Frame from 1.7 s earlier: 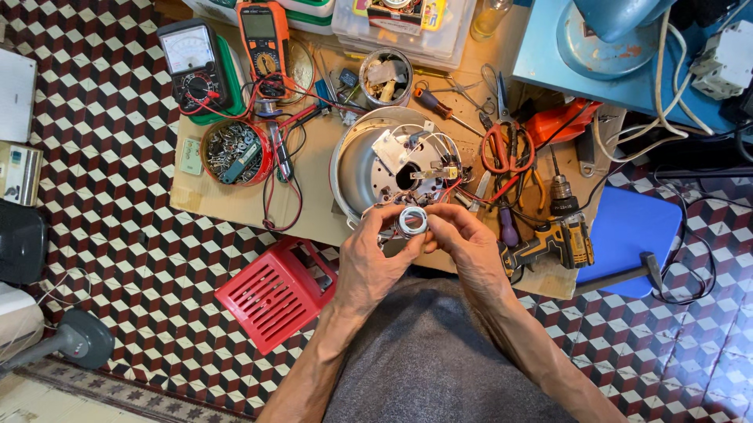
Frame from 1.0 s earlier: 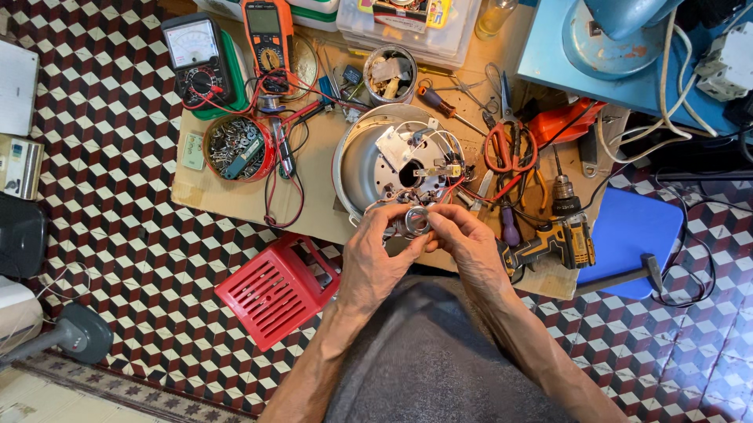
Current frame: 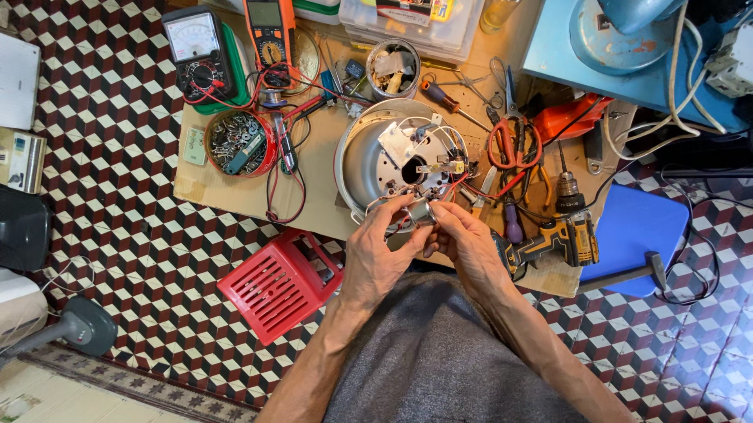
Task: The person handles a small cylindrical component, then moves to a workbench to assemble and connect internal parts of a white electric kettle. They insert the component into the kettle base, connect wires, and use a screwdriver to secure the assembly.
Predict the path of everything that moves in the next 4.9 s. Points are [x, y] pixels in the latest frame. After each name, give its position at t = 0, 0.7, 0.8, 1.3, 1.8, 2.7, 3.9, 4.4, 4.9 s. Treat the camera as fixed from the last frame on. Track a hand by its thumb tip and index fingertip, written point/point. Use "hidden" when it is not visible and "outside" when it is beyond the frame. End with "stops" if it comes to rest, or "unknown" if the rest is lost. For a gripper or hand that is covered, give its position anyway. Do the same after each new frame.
small cylindrical metal component: [419, 213] [417, 214] [417, 214] [416, 216] [389, 218] [341, 238] [376, 217] [381, 217] hidden
red kettle lid: hidden hidden hidden hidden hidden [317, 208] [343, 184] [348, 181] [353, 171]
left hand: [428, 231]/[408, 195] [426, 236]/[407, 202] [425, 237]/[407, 201] [422, 236]/[406, 200] [390, 230]/[385, 203] [330, 218]/[338, 223] [373, 186]/[384, 206] [380, 188]/[388, 209] [380, 152]/[374, 132]
right hand: [443, 208]/[424, 210] [441, 212]/[422, 212] [441, 213]/[421, 212] [440, 214]/[422, 212] [412, 226]/[405, 207] [333, 179]/[362, 194] [384, 152]/[399, 172] [389, 149]/[400, 167] [406, 190]/[414, 206]

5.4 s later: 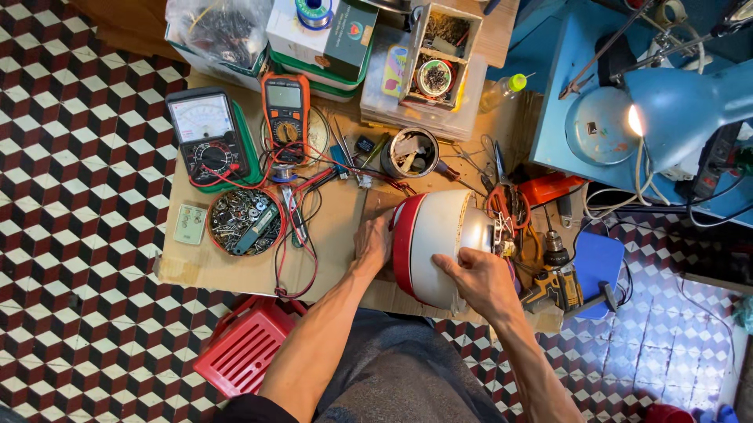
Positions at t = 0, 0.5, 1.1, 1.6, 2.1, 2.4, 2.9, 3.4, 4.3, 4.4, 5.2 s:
white kettle body with wired metal base: [449, 248] [495, 260] [468, 262] [454, 251] [435, 246] [434, 244] [433, 246] [424, 244] [413, 250] [414, 249] [395, 243]
left hand: [389, 226]/[398, 209] [360, 219]/[365, 218] [399, 237]/[406, 238] [408, 245]/[416, 251] [394, 228]/[403, 231] [391, 227]/[401, 229] [392, 227]/[402, 229] [388, 228]/[398, 230] [383, 233]/[394, 235] [381, 233]/[392, 234] [385, 222]/[396, 221]
right hand: [438, 258]/[457, 285] [466, 289]/[476, 310] [424, 298]/[436, 309] [406, 299]/[424, 306] [392, 300]/[399, 295] [392, 300]/[397, 296] [387, 300]/[394, 295] [382, 305]/[387, 298] [450, 277]/[454, 262] [449, 275]/[455, 260] [465, 260]/[474, 244]

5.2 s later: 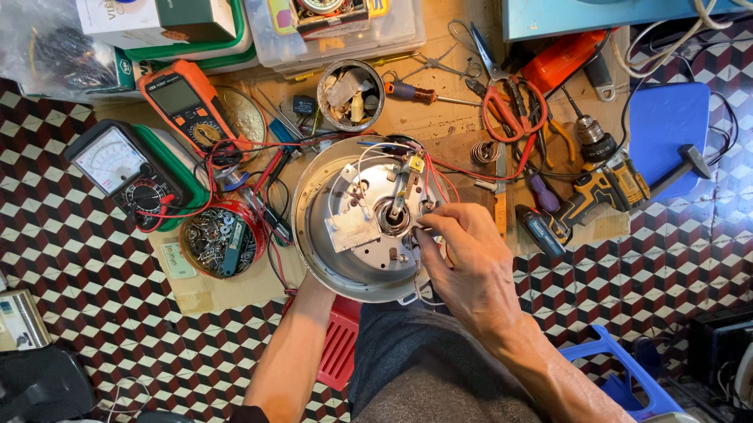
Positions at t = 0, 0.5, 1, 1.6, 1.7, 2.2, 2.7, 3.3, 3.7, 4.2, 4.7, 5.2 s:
small cylindrical metal component: [394, 216] [398, 210] [393, 210] [402, 217] [401, 218] [398, 219] [401, 220] [403, 224] [390, 227] stops
left hand: [349, 199]/[365, 191] [358, 194]/[375, 186] [354, 195]/[371, 187] [349, 196]/[365, 186] [349, 196]/[365, 187] [345, 202]/[361, 193] [338, 211]/[352, 201] [332, 203]/[353, 192] [314, 190]/[344, 178] [224, 229]/[251, 207] [366, 227]/[364, 211] [387, 162]/[374, 157]
right hand: [420, 241]/[426, 217] [395, 236]/[415, 205] [392, 230]/[404, 199] [400, 239]/[413, 202] [400, 239]/[414, 204] [399, 239]/[417, 214] [412, 249]/[409, 228] [399, 255]/[402, 244] [390, 251]/[395, 242] [383, 253]/[393, 246] [382, 244]/[392, 240] [388, 247]/[397, 247]

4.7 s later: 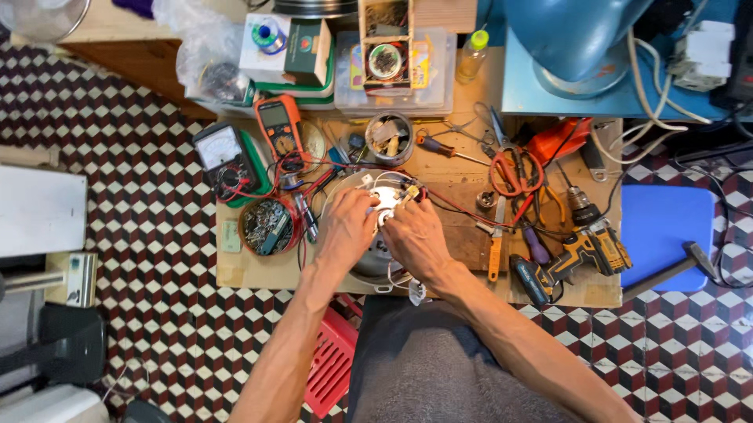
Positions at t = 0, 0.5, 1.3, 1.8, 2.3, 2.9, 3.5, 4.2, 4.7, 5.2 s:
metal forceps: [461, 130] [461, 130] [456, 126] [451, 122] [354, 195] [368, 223] stops
left hand: [373, 213]/[375, 202] [398, 171]/[392, 168] [447, 139]/[445, 137] [435, 114]/[441, 104] [336, 214]/[341, 209] [361, 233]/[358, 237] [368, 232]/[358, 225] [359, 237]/[362, 228] [361, 235]/[364, 249] [356, 235]/[369, 240]
right hand: [383, 231]/[391, 230] [387, 235]/[394, 236] [397, 241]/[400, 236] [389, 235]/[390, 230] [377, 229]/[385, 228] [375, 229]/[384, 230] [375, 228]/[382, 228] [371, 226]/[379, 225] [372, 226]/[382, 227] [377, 224]/[384, 224]

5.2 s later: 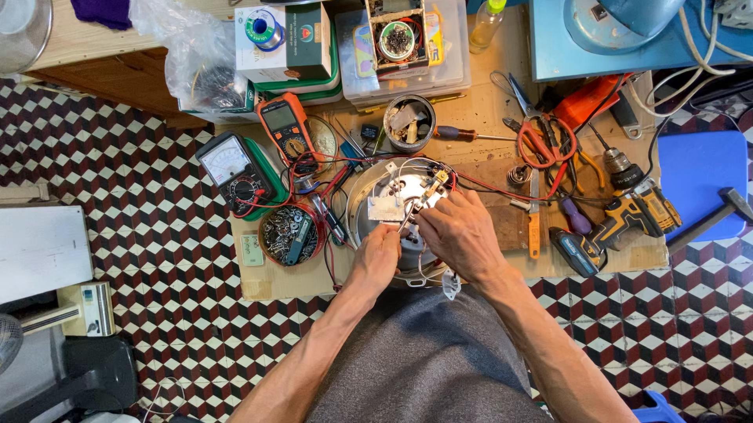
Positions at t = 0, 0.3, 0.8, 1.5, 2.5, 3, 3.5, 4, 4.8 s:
orange-handled knife: [534, 214] [534, 214] [534, 214] [534, 214] [534, 214] [534, 214] [535, 210] [556, 228] [505, 196]
left hand: [394, 233]/[405, 236] [390, 232]/[403, 235] [390, 230]/[404, 234] [391, 229]/[404, 236] [383, 231]/[398, 235] stops
right hand: [420, 220]/[427, 219] [458, 218]/[461, 204] [421, 251]/[421, 229] [427, 251]/[432, 234] [530, 208]/[529, 198] [503, 222]/[505, 211] [531, 226]/[550, 208] [561, 237]/[569, 226] [505, 95]/[502, 113]

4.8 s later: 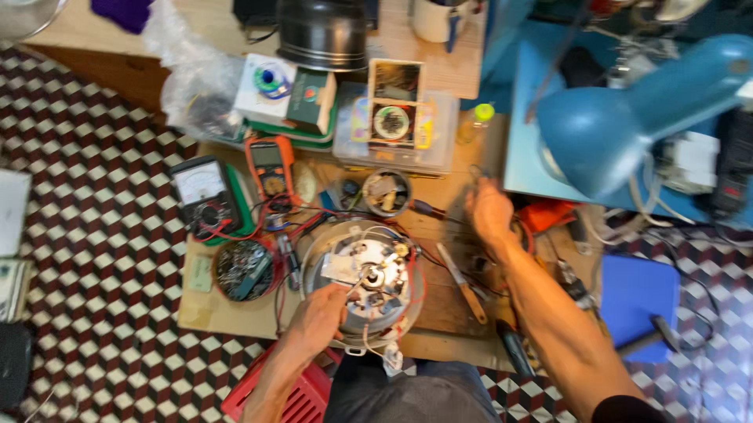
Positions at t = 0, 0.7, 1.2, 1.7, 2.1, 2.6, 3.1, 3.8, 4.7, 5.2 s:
metal tweezers: [476, 174] [484, 235] [456, 273] [400, 316] [388, 301] [384, 299] [387, 295] [399, 294] [387, 294] [386, 293]
right hand: [481, 187]/[476, 201] [490, 238]/[490, 234] [457, 293]/[463, 293] [411, 339]/[411, 329] [390, 322]/[394, 324] [386, 322]/[393, 332] [385, 322]/[394, 325] [401, 316]/[408, 317] [389, 317]/[396, 317] [386, 315]/[395, 319]

